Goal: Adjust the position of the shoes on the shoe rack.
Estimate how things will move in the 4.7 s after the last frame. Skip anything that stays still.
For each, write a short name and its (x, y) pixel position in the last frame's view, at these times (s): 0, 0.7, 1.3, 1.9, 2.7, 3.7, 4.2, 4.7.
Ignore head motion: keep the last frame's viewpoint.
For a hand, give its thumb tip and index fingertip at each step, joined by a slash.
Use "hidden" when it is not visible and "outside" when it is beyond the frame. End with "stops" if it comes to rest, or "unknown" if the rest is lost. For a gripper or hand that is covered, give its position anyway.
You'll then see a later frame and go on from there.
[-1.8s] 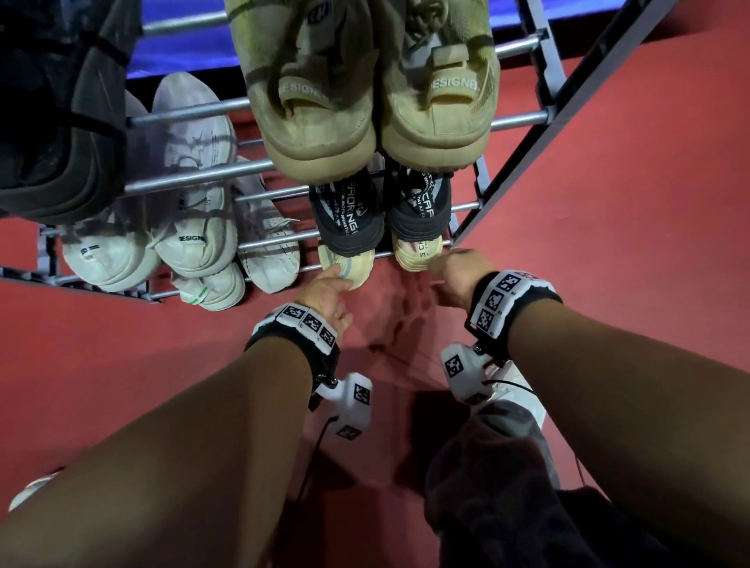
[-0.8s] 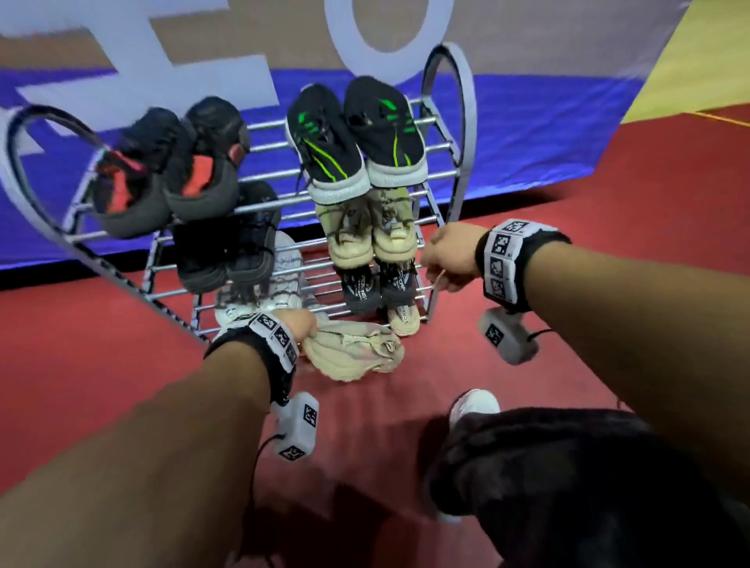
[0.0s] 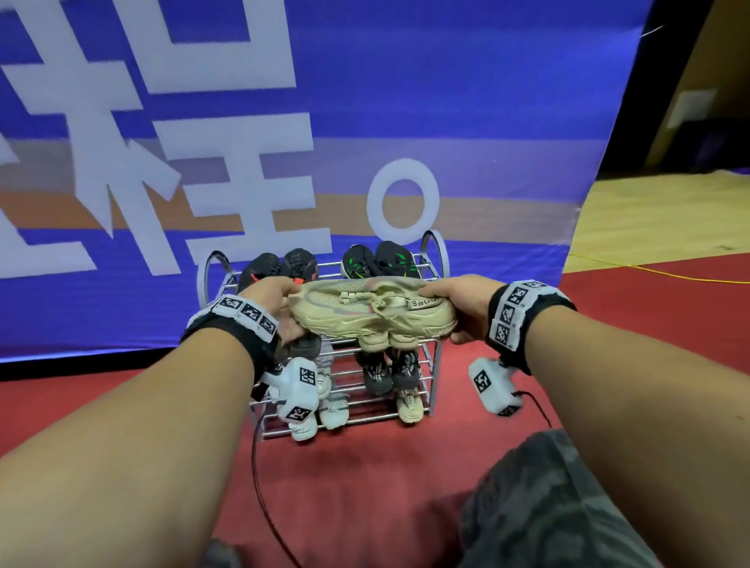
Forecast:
cream chunky sneaker: (373, 310) (401, 407) (383, 405) (379, 412) (380, 408) (383, 406) (373, 400) (373, 400)
left hand: (298, 299)/(308, 300) (386, 397)/(383, 400) (387, 421)/(378, 413) (381, 417)/(372, 417) (377, 417)/(374, 405) (377, 417)/(375, 413) unknown
right hand: (417, 294)/(421, 306) (414, 397)/(412, 419) (387, 419)/(390, 420) (414, 407)/(426, 413) (405, 411)/(410, 405) (406, 407)/(412, 403) unknown

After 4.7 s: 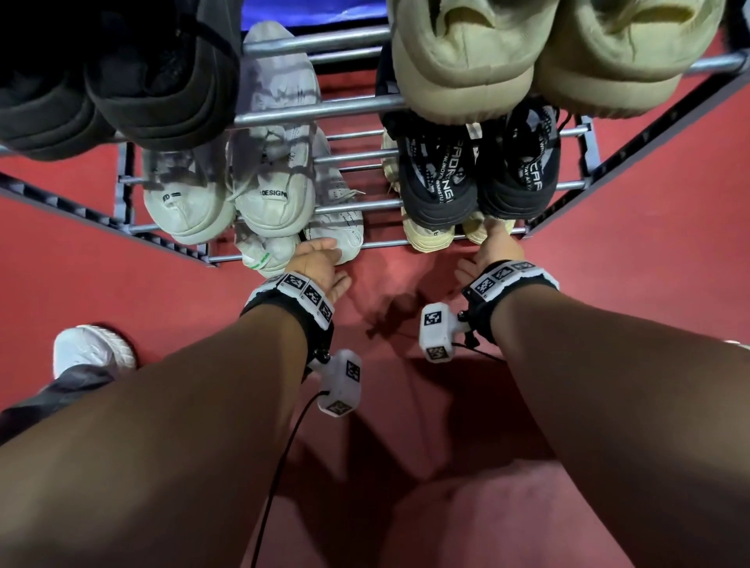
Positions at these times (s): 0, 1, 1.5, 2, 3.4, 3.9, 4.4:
white sneaker with green heel mark: (335, 208) (331, 214) (293, 281) (286, 397) (213, 280) (217, 271) (239, 256)
white sneaker with green heel mark: (267, 251) (267, 251) (267, 251) (267, 251) (278, 245) (288, 245) (326, 243)
left hand: (339, 254)/(340, 243) (334, 256)/(330, 260) (244, 325)/(248, 308) (133, 375)/(142, 366) (230, 345)/(221, 312) (206, 312)/(207, 281) (243, 277)/(233, 263)
right hand: (484, 229)/(472, 243) (398, 280)/(390, 287) (383, 278)/(398, 293) (357, 348)/(381, 380) (274, 270)/(286, 290) (285, 254)/(301, 263) (319, 260)/(324, 259)

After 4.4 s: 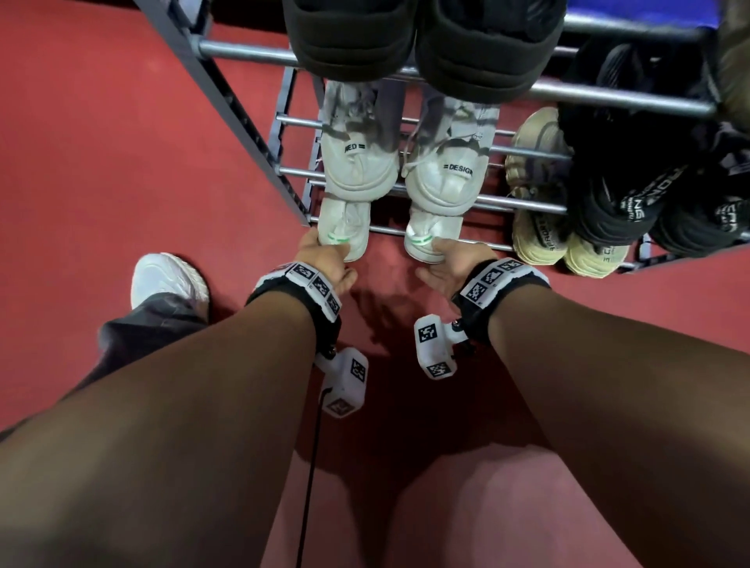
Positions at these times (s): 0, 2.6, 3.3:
white sneaker with green heel mark: (343, 223) (367, 222) (367, 222)
left hand: (348, 245)/(339, 229) (325, 173)/(326, 166) (353, 192)/(341, 149)
right hand: (425, 246)/(425, 246) (472, 187)/(492, 182) (460, 192)/(460, 172)

